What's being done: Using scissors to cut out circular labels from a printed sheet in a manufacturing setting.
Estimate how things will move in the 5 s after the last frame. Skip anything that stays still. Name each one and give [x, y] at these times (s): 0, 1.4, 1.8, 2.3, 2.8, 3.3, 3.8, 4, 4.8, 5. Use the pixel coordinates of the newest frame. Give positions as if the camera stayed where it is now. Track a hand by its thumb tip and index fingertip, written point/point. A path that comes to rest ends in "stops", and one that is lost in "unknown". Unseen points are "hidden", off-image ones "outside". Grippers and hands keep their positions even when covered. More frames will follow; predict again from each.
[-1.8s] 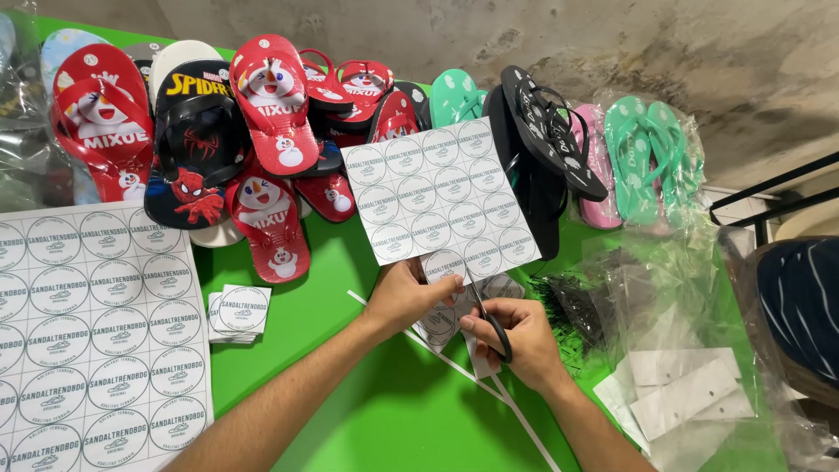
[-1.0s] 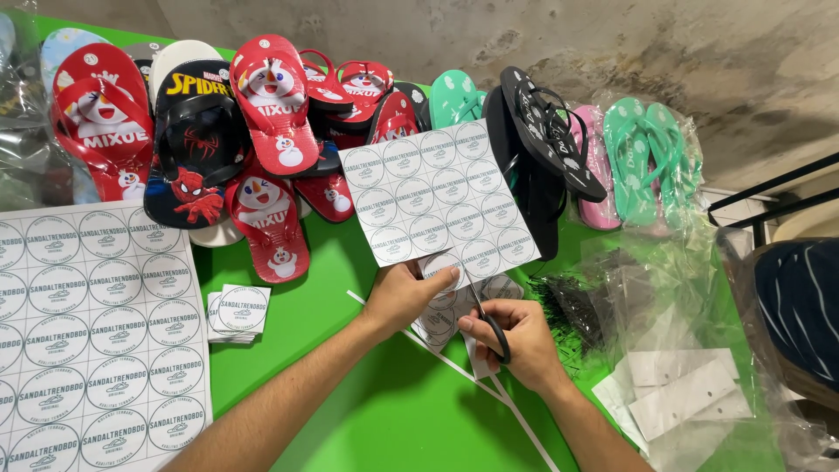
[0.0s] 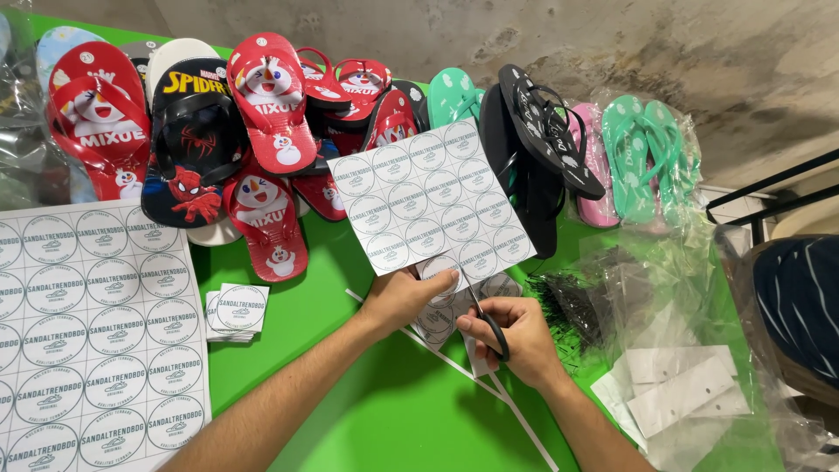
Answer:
small printed label sheet: [431, 199] [434, 202] [437, 206] [438, 207] [438, 207] [438, 209] [435, 212] stops
left hand: [458, 274]/[415, 300] [459, 277]/[441, 294] [459, 279]/[449, 284] [459, 280]/[455, 277] [460, 280]/[456, 274] [460, 282]/[457, 270] [455, 270]/[447, 243] [458, 271]/[456, 248] [456, 272]/[454, 253] [456, 272]/[453, 261]

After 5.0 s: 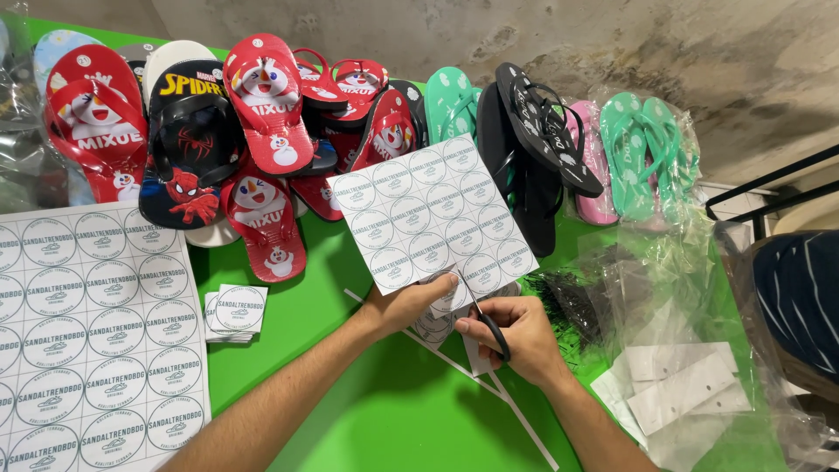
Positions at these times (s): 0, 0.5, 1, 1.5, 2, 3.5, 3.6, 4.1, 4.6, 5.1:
small printed label sheet: [433, 216] [433, 218] [430, 221] [431, 221] [431, 221] [428, 214] [427, 215] [425, 217] [418, 213] [423, 195]
black-handled scissors: [481, 315] [481, 315] [481, 315] [481, 314] [481, 314] [542, 290] [543, 290] [525, 295] [500, 306] [499, 309]
left hand: [454, 272]/[451, 261] [455, 274]/[453, 259] [456, 274]/[454, 263] [456, 278]/[453, 272] [457, 276]/[455, 262] [455, 267]/[446, 268] [456, 270]/[451, 268] [460, 277]/[451, 260] [448, 257]/[432, 242] [422, 246]/[426, 279]
right hand: [457, 322]/[465, 332] [459, 322]/[462, 327] [458, 322]/[463, 326] [459, 322]/[463, 327] [457, 322]/[462, 327] [518, 282]/[519, 283] [514, 282]/[529, 270] [494, 303]/[510, 277] [467, 326]/[488, 287] [464, 328]/[486, 285]

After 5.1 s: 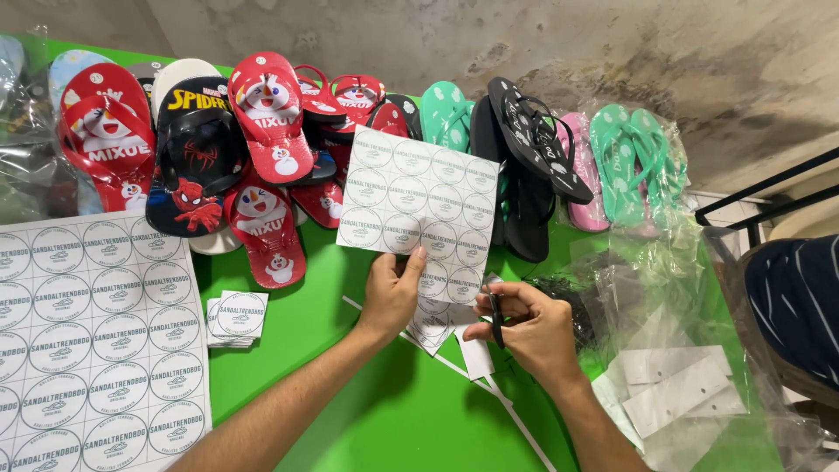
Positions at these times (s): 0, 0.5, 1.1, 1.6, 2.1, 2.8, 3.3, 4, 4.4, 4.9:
small printed label sheet: [421, 203] [428, 189] [395, 189] [397, 191] [402, 199] [400, 203] [398, 199] [401, 201] stops
black-handled scissors: [496, 312] [496, 311] [476, 327] [471, 323] [463, 319] [463, 320] [465, 318] [466, 325] [467, 320] [468, 316]
left hand: [420, 253]/[424, 284] [437, 261]/[430, 245] [436, 254]/[420, 246] [441, 259]/[426, 251] [453, 274]/[438, 265] [450, 275]/[436, 270] [446, 277]/[433, 267] [449, 274]/[433, 263] [453, 275]/[437, 264] [460, 278]/[446, 271]
right hand: [462, 331]/[483, 289] [463, 331]/[487, 280] [455, 333]/[456, 306] [457, 334]/[451, 325] [444, 324]/[443, 312] [448, 325]/[443, 308] [448, 323]/[442, 309] [452, 327]/[444, 320] [452, 323]/[448, 313] [453, 321]/[446, 309]

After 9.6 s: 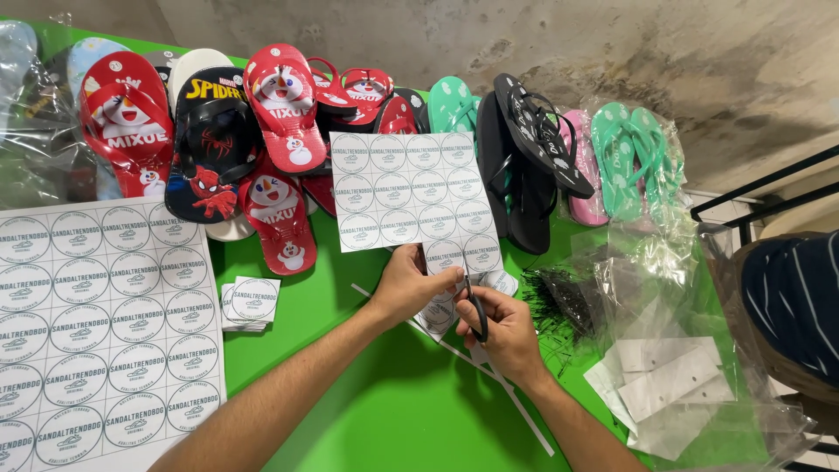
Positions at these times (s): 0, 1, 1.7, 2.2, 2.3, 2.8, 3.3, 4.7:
left hand: [465, 274]/[461, 271] [464, 274]/[462, 274] [442, 256]/[434, 270] [449, 255]/[437, 263] [447, 257]/[436, 264] [452, 255]/[440, 265] [451, 262]/[438, 270] [455, 262]/[440, 279]

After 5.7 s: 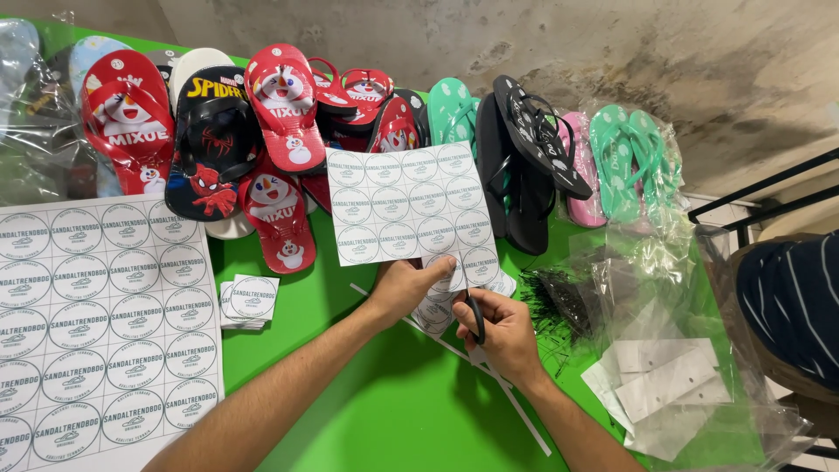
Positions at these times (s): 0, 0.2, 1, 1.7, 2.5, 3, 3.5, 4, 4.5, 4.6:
small printed label sheet: [410, 208] [410, 209] [409, 209] [409, 210] [408, 211] [415, 239] [420, 279] [448, 276] [444, 291] [443, 284]
black-handled scissors: [471, 302] [471, 301] [471, 301] [471, 301] [472, 315] [524, 288] [537, 274] [561, 262] stops
left hand: [456, 264]/[439, 281] [456, 262]/[438, 286] [463, 258]/[438, 287] [461, 258]/[438, 284] [458, 251]/[448, 266] [497, 280]/[487, 249] [468, 239]/[493, 239] [399, 254]/[425, 260] [376, 206]/[455, 225] [364, 203]/[452, 218]
right hand: [453, 306]/[452, 301] [452, 308]/[452, 303] [453, 307]/[453, 302] [453, 306]/[452, 303] [449, 322]/[455, 306] [489, 289]/[512, 274] [509, 286]/[521, 269] [532, 261]/[550, 245] [528, 269]/[537, 250] [526, 270]/[536, 250]

